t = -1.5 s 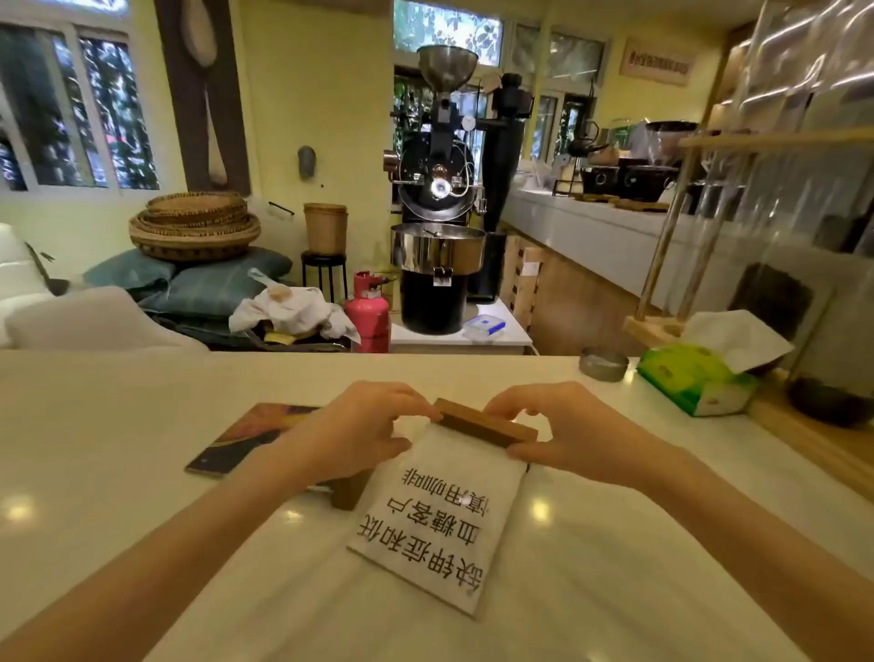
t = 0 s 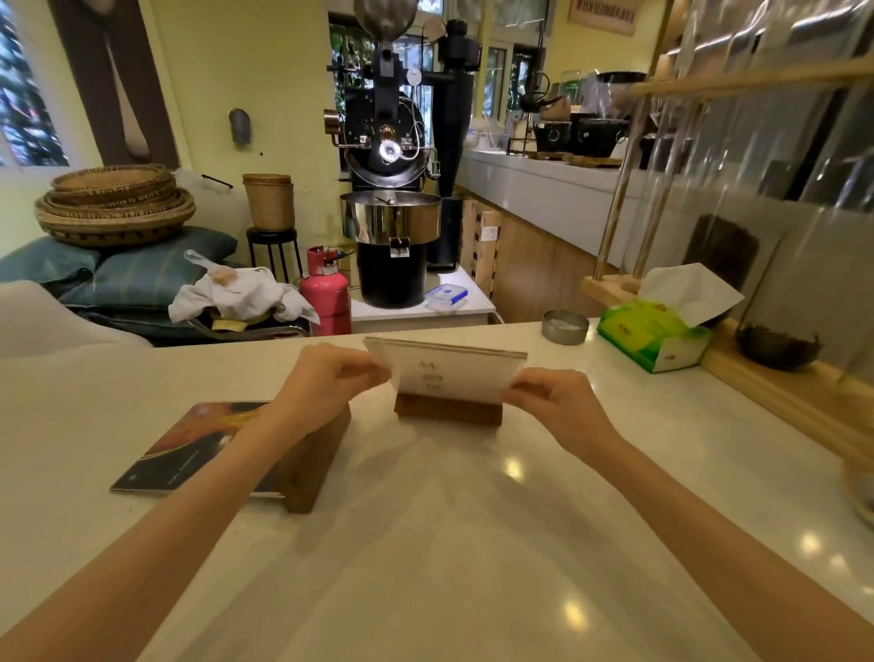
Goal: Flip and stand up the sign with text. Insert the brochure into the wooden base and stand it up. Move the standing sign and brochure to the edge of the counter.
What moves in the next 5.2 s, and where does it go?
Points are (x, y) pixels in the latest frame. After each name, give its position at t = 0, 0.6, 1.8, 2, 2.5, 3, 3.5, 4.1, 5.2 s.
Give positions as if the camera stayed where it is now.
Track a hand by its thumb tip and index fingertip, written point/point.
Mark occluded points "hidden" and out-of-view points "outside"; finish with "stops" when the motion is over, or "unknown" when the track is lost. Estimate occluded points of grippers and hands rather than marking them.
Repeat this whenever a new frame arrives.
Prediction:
white text sign with wooden base: (447, 379) (449, 346) (456, 342) (456, 342) (456, 342) (456, 342) (456, 342) (456, 342) (590, 360)
colorful brochure with wooden base: (218, 448) (218, 448) (252, 450) (248, 450) (241, 409) (297, 388) (318, 390) (312, 395) (490, 376)
left hand: (385, 371)/(395, 354) (401, 333)/(404, 324) (225, 494)/(235, 510) (238, 494)/(244, 488) (233, 460)/(226, 457) (276, 455)/(266, 430) (288, 459)/(284, 434) (296, 448)/(290, 420) (491, 424)/(494, 405)
right hand: (503, 394)/(497, 386) (497, 356)/(492, 346) (269, 394)/(279, 398) (271, 402)/(284, 401) (285, 376)/(278, 369) (334, 372)/(333, 361) (354, 401)/(353, 366) (496, 367)/(513, 342) (620, 390)/(625, 388)

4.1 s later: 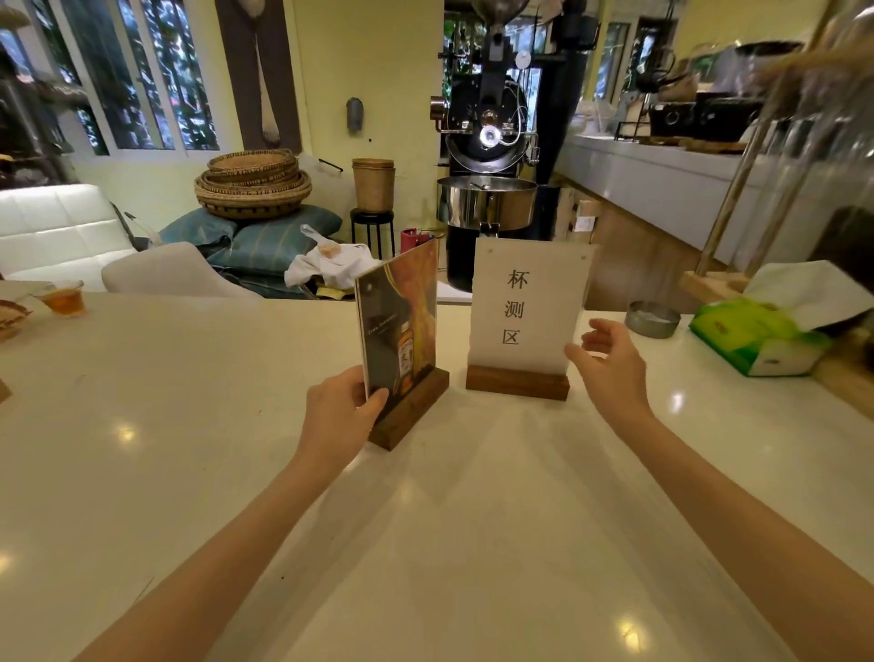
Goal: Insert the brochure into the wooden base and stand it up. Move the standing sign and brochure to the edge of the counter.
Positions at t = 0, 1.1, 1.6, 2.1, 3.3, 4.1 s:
white text sign with wooden base: (529, 317) (666, 341) (857, 361) outside outside outside
colorful brochure with wooden base: (402, 341) (565, 344) (746, 353) (847, 355) outside outside
left hand: (385, 380)/(382, 359) (556, 389)/(561, 373) (733, 396)/(738, 385) (843, 411)/(830, 382) outside/(858, 427) outside
right hand: (569, 340)/(589, 320) (698, 379)/(704, 377) outside outside outside outside

